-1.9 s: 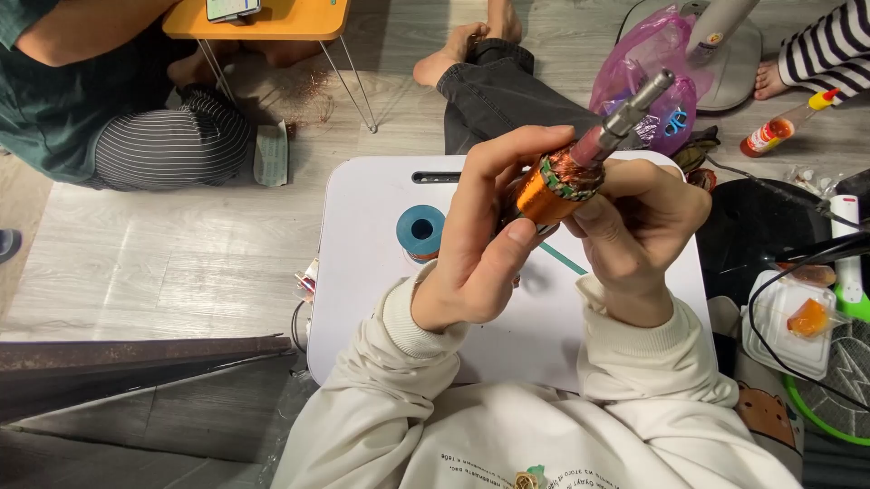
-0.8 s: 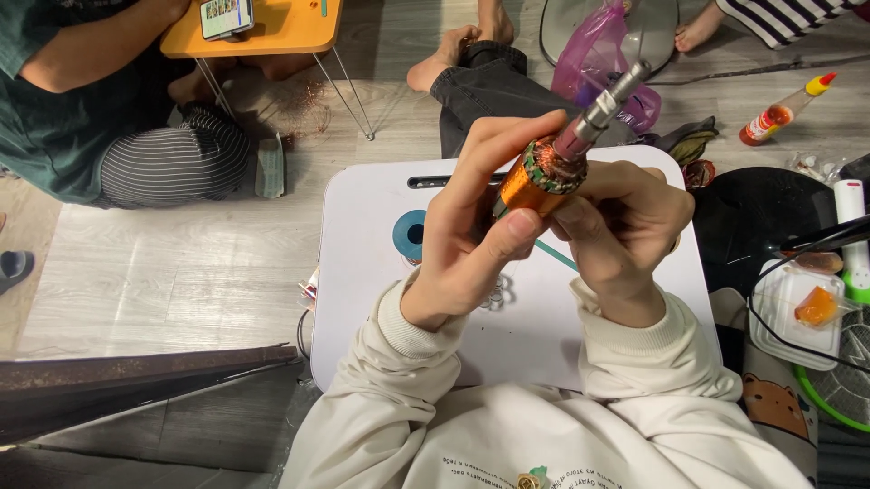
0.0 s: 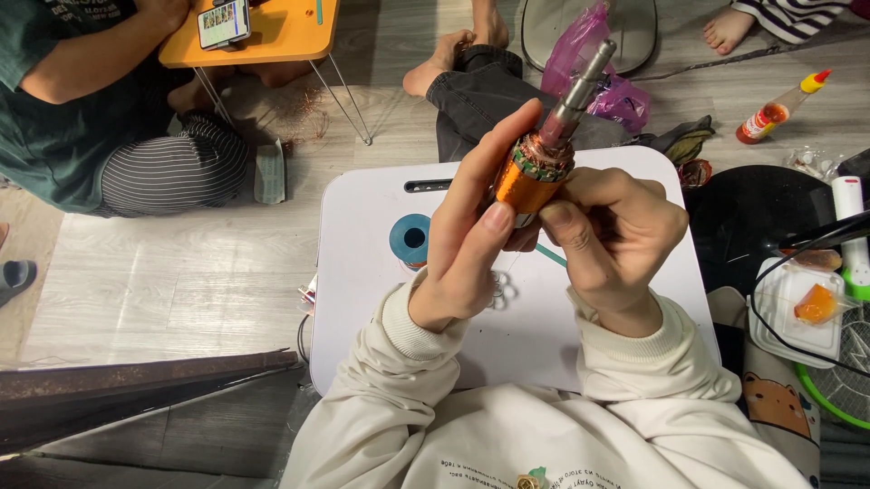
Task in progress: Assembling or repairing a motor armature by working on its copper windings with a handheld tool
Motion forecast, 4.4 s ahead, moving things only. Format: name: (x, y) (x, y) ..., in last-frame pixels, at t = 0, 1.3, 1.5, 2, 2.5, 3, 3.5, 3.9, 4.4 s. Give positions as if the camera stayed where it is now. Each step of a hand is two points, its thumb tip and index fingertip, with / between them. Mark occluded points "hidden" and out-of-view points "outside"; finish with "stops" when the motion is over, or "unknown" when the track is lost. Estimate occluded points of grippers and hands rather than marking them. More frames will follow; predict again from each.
copper-wound motor armature with steel shaft: (536, 168) (519, 193) (522, 190) (524, 178) (538, 178) (557, 182) (561, 190) stops
left hand: (505, 208)/(526, 115) (516, 239)/(517, 145) (518, 237)/(517, 143) (541, 226)/(513, 130) (541, 218)/(513, 137) (571, 206)/(536, 135) (572, 209)/(541, 137) (569, 211)/(544, 141) (568, 216)/(543, 143)
right hand: (549, 209)/(558, 208) (535, 222)/(544, 220) (535, 218)/(544, 220) (533, 214)/(543, 214) (574, 228)/(583, 131) (566, 240)/(553, 157) (562, 243)/(554, 167) (556, 241)/(553, 170) (556, 245)/(550, 173)

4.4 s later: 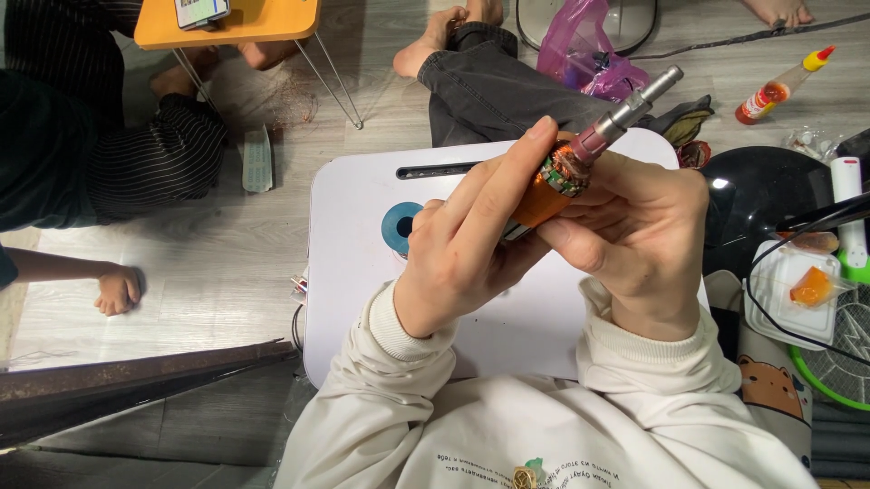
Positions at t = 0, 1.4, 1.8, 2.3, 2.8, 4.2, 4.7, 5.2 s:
copper-wound motor armature with steel shaft: (556, 182) (521, 140) (514, 154) (537, 143) (512, 156) (514, 168) (527, 155) (529, 159)
left hand: (566, 205)/(539, 127) (526, 186)/(516, 86) (496, 201)/(516, 101) (519, 194)/(527, 90) (505, 206)/(511, 102) (515, 215)/(524, 117) (518, 204)/(531, 113) (523, 202)/(528, 106)
right hand: (553, 237)/(547, 160) (542, 189)/(555, 185) (540, 191)/(552, 193) (560, 177)/(567, 167) (538, 184)/(553, 174) (538, 194)/(546, 177) (550, 191)/(553, 170) (550, 201)/(552, 178)

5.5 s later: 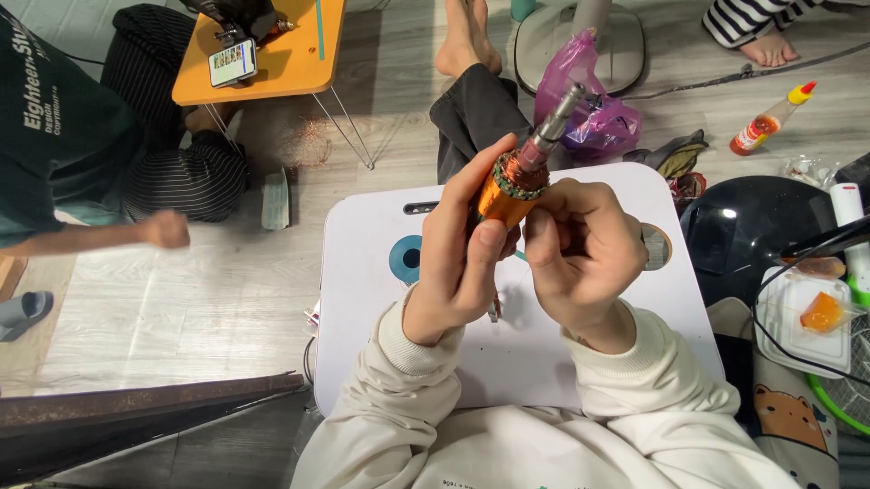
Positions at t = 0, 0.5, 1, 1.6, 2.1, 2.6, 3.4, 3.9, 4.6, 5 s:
left hand: (497, 218)/(504, 147) (477, 205)/(501, 124) (497, 224)/(491, 143) (505, 224)/(508, 146) (492, 211)/(509, 138) (485, 198)/(518, 135) (499, 233)/(501, 148) (501, 228)/(500, 141) (499, 216)/(487, 138) (497, 218)/(498, 140)
right hand: (538, 217)/(542, 201) (535, 205)/(534, 210) (523, 212)/(528, 211) (544, 217)/(547, 203) (536, 214)/(538, 200) (536, 215)/(541, 194) (524, 219)/(521, 218) (536, 213)/(538, 206) (542, 205)/(543, 189) (530, 214)/(529, 196)

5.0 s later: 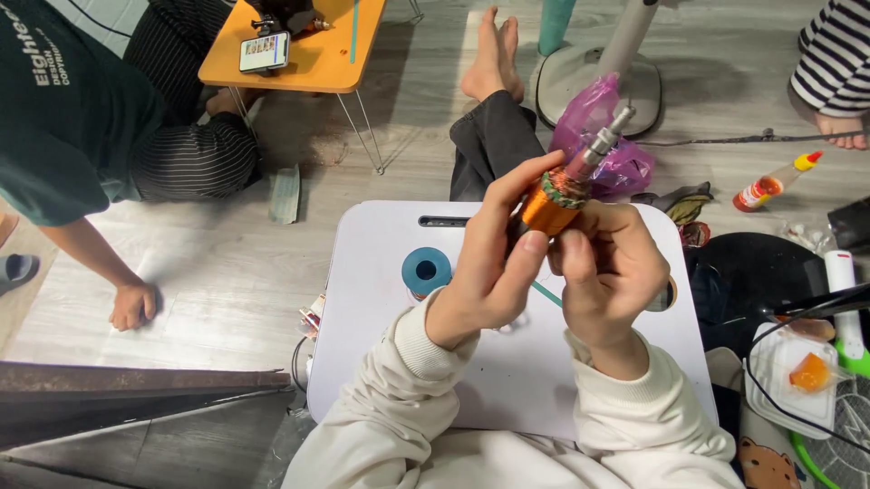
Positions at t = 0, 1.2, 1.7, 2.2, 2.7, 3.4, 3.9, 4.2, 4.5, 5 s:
copper-wound motor armature with steel shaft: (555, 201) (535, 214) (539, 214) (544, 212) (552, 209) (549, 207) (555, 203) stops
left hand: (542, 237)/(554, 160) (536, 257)/(541, 172) (527, 250)/(542, 172) (519, 254)/(545, 170) (538, 244)/(557, 170) (546, 246)/(553, 167) (538, 226)/(553, 158) (526, 229)/(553, 160) (549, 240)/(559, 165) (529, 225)/(553, 166)
right hand: (570, 237)/(570, 219) (553, 243)/(565, 227) (556, 242)/(566, 227) (563, 242)/(573, 224) (566, 239)/(576, 224) (563, 242)/(569, 222) (566, 237)/(577, 226) (572, 243)/(580, 228) (569, 241)/(577, 225) (565, 239)/(576, 220)

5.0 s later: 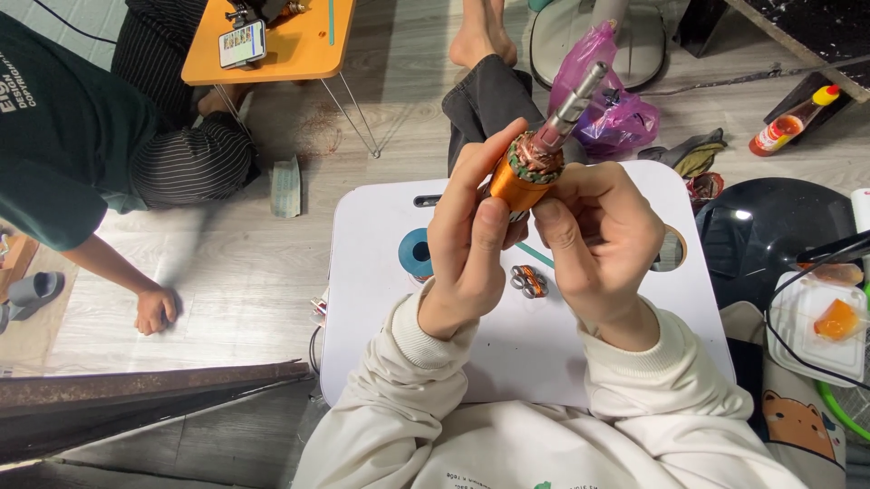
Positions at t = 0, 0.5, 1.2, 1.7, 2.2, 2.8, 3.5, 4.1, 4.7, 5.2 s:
copper-wound motor armature with steel shaft: (526, 171) (524, 176) (540, 182) (525, 184) (521, 184) (531, 183) (519, 184) (516, 196) (534, 175) (522, 186)
left hand: (497, 198)/(518, 132) (529, 212)/(524, 135) (516, 204)/(540, 134) (531, 226)/(524, 139) (526, 224)/(517, 148) (502, 222)/(519, 128) (523, 227)/(522, 138) (527, 237)/(520, 148) (516, 212)/(519, 128) (521, 229)/(527, 139)
right hand: (542, 208)/(552, 187) (539, 210)/(550, 196) (554, 222)/(562, 193) (542, 218)/(555, 197) (540, 210)/(546, 212) (543, 216)/(552, 218) (535, 217)/(543, 216) (529, 228)/(543, 226) (546, 219)/(558, 197) (533, 227)/(549, 210)

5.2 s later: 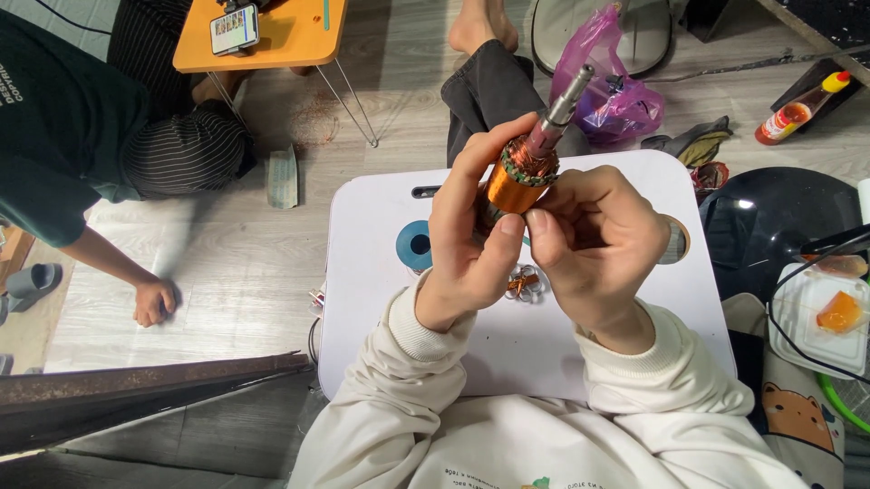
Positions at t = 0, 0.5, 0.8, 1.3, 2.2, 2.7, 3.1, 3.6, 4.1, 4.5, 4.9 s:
left hand: (520, 222)/(527, 127) (521, 228)/(518, 136) (518, 230)/(519, 134) (523, 222)/(512, 130) (507, 214)/(527, 119) (514, 213)/(524, 114) (511, 211)/(521, 117) (511, 221)/(520, 133) (519, 232)/(517, 140) (520, 208)/(524, 126) (502, 206)/(521, 123)
right hand: (533, 219)/(549, 201) (540, 221)/(556, 203) (537, 221)/(553, 210) (530, 219)/(547, 210) (540, 206)/(547, 204) (548, 214)/(558, 203) (551, 208)/(554, 195) (539, 220)/(547, 206) (535, 226)/(545, 211) (546, 219)/(553, 202) (544, 220)/(552, 202)

